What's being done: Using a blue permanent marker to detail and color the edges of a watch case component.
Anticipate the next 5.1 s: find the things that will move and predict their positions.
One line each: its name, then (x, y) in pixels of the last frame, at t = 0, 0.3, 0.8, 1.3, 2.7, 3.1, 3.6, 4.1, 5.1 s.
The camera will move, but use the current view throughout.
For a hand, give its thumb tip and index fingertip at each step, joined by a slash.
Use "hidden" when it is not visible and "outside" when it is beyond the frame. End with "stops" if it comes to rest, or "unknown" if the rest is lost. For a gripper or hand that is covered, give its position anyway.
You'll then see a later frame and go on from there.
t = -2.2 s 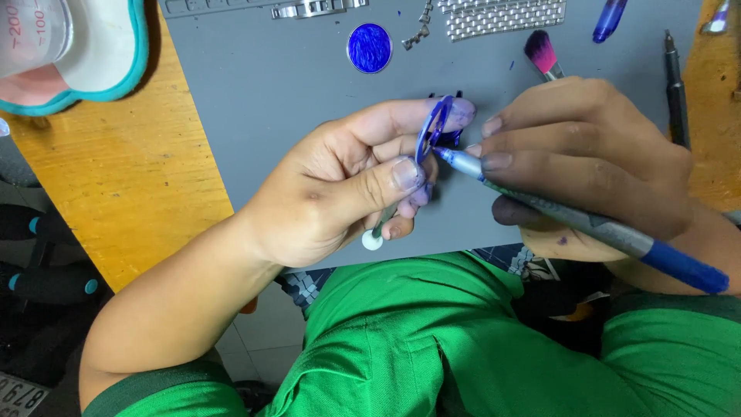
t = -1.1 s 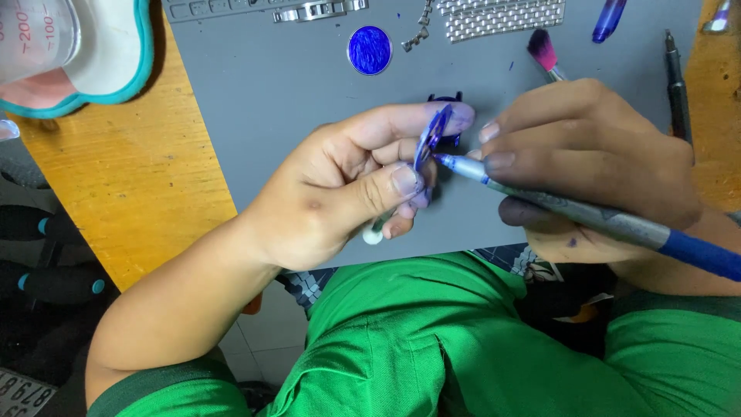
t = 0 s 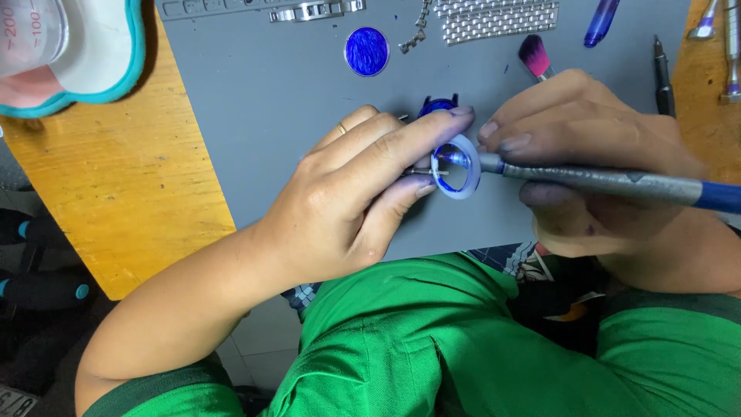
blue and silver permanent marker: (602, 182) (600, 204) (596, 197) (584, 207) (611, 182) (617, 186) (547, 166) (540, 175) (627, 107)
blue plastic watch spacer ring: (456, 167) (453, 160) (451, 156) (447, 148) (458, 173) (461, 175) (442, 169) (464, 162) (539, 111)
small screwdriver with white cap: (416, 171) (413, 169) (407, 170) (404, 169) (423, 173) (427, 176) (420, 178) (429, 167) (454, 186)
left hand: (424, 175)/(452, 121) (423, 172)/(448, 114) (424, 174)/(442, 115) (422, 175)/(436, 113) (423, 176)/(453, 125) (426, 178)/(458, 129) (417, 187)/(440, 129) (431, 178)/(442, 123) (450, 192)/(460, 171)
right hand: (532, 178)/(508, 141) (515, 194)/(499, 158) (518, 183)/(504, 147) (508, 192)/(510, 145) (530, 187)/(508, 152) (532, 190)/(507, 154) (477, 207)/(499, 138) (451, 196)/(501, 147) (486, 159)/(610, 83)

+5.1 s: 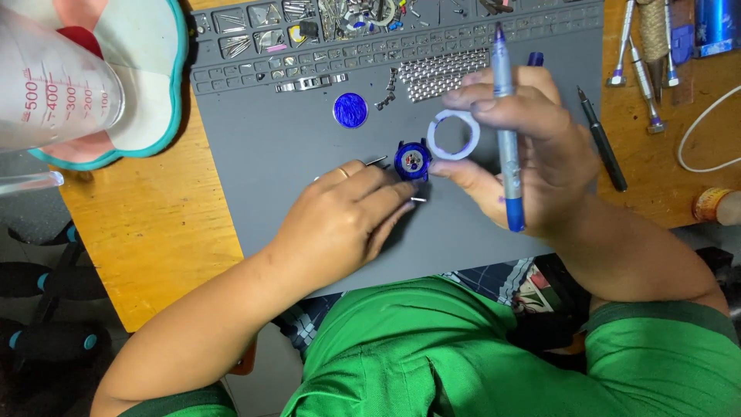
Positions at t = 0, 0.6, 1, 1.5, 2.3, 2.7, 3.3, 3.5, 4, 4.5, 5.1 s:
blue and silver permanent marker: (507, 127) (486, 168) (466, 181) (527, 222) (492, 230) (491, 229) (489, 230) (491, 231) (484, 234) stops
blue plastic watch spacer ring: (453, 134) (428, 188) (414, 203) (384, 194) (394, 197) stops
left hand: (410, 204)/(417, 187) (391, 211)/(429, 176) (391, 225)/(431, 187) (355, 190)/(411, 202) (365, 197)/(412, 185) (367, 196)/(411, 181) (369, 194)/(415, 188) (366, 187)/(416, 191) (369, 187)/(413, 203) stops
right hand: (428, 173)/(485, 112) (418, 230)/(463, 160) (407, 244)/(443, 175) (480, 221)/(471, 196) (439, 229)/(426, 201) (446, 230)/(432, 202) (442, 232)/(434, 203) (441, 233)/(433, 200) (435, 232)/(425, 206) stops

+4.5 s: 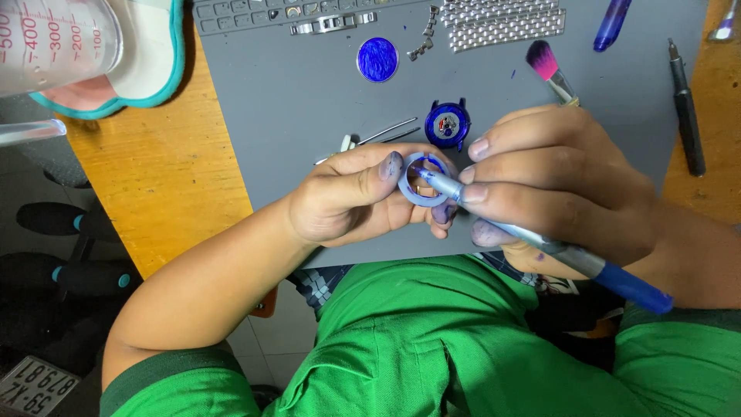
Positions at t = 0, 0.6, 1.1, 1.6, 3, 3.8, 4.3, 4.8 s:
blue and silver permanent marker: (542, 239) (538, 239) (541, 239) (624, 220) (578, 137) (572, 159) (574, 141) (572, 147)
blue plastic watch spacer ring: (424, 180) (422, 179) (427, 186) (430, 197) (445, 183) (445, 185) (449, 188) (441, 183)
left hand: (395, 168)/(449, 186) (395, 167)/(449, 186) (397, 177)/(451, 186) (438, 230)/(429, 159) (428, 189)/(444, 160) (427, 192)/(451, 159) (422, 195)/(460, 167) (437, 202)/(442, 151)
right hand: (475, 223)/(473, 196) (476, 228)/(467, 194) (476, 227)/(468, 198) (582, 232)/(573, 201) (545, 147)/(509, 141) (522, 181)/(496, 157) (525, 165)/(492, 156) (540, 165)/(504, 140)

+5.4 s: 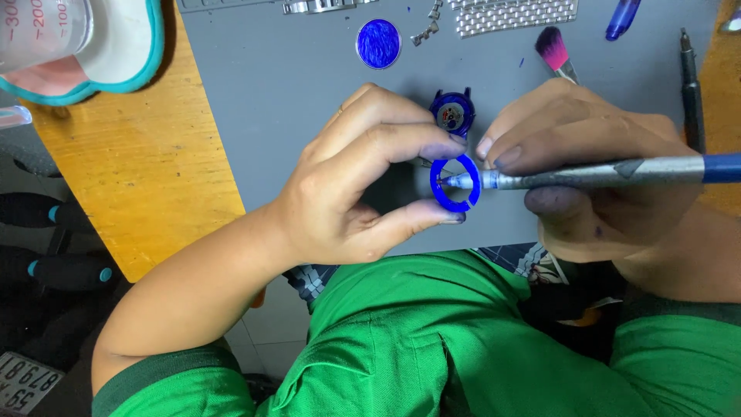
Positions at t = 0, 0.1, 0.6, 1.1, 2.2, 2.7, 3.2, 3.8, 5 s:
blue and silver permanent marker: (602, 175) (601, 177) (604, 219) (596, 226) (527, 147) (546, 143) (613, 222) (590, 233) (585, 241)
blue plastic watch spacer ring: (455, 182) (452, 177) (449, 170) (448, 166) (450, 165) (445, 162) (439, 151) (441, 154) (443, 175)
left hand: (452, 213)/(451, 141) (451, 210)/(443, 137) (460, 220)/(434, 130) (461, 216)/(431, 128) (415, 177)/(478, 146) (407, 166)/(471, 168) (402, 153)/(459, 160) (406, 159)/(460, 167) (410, 173)/(470, 183)
right hand: (536, 186)/(506, 158) (533, 182)/(503, 155) (517, 206)/(513, 162) (506, 225)/(506, 168) (432, 202)/(502, 144) (460, 222)/(519, 136) (529, 212)/(528, 160) (524, 226)/(513, 174) (520, 229)/(505, 186)

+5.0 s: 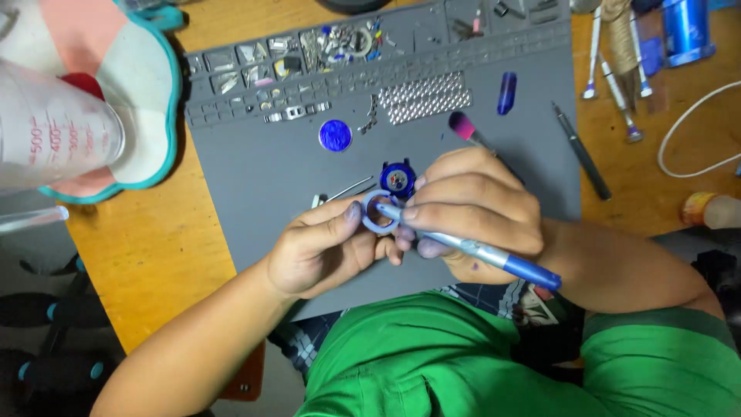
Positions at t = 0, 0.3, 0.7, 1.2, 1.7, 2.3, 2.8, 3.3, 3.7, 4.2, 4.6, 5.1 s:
blue and silver permanent marker: (467, 246) (472, 250) (473, 249) (479, 252) (493, 218) (524, 212) (517, 221) (505, 230) stops
blue plastic watch spacer ring: (381, 212) (383, 210) (382, 205) (382, 205) (354, 195) (376, 204) (384, 202) (388, 198) stops
left hand: (356, 213)/(403, 216) (358, 209)/(407, 214) (356, 206)/(408, 209) (357, 209)/(406, 207) (329, 190)/(369, 205) (345, 224)/(407, 198) (369, 228)/(402, 182) (379, 226)/(399, 171) stops
right hand: (423, 243)/(410, 214) (434, 245)/(416, 216) (431, 244)/(416, 212) (439, 252)/(419, 213) (448, 213)/(443, 185) (478, 208)/(471, 189) (468, 220)/(460, 198) (454, 227)/(451, 202) (454, 225)/(449, 199) (441, 231)/(441, 203) (446, 229)/(441, 201) (448, 228)/(444, 201)

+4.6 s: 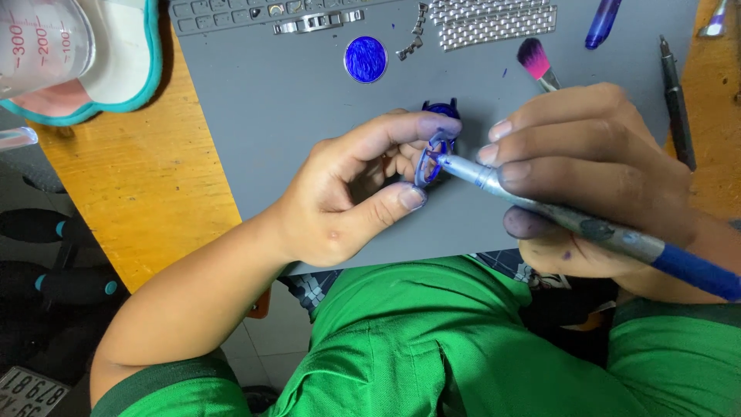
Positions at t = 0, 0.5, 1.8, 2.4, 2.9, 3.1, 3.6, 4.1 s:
blue and silver permanent marker: (586, 225) (592, 226) (594, 213) (595, 211) (595, 218) stops
blue plastic watch spacer ring: (433, 159) (434, 160) (426, 137) (425, 136) (425, 133) (427, 135) (428, 137) (430, 141)
left hand: (418, 196)/(446, 124) (419, 198)/(446, 125) (417, 167)/(424, 102) (418, 164)/(426, 100) (417, 161)/(424, 96) (419, 161)/(422, 99) (425, 167)/(426, 102) (421, 169)/(430, 110)
right hand: (510, 213)/(509, 176) (513, 212)/(512, 177) (519, 198)/(514, 166) (518, 195)/(514, 161) (517, 210)/(509, 171) (521, 203)/(514, 168) stops

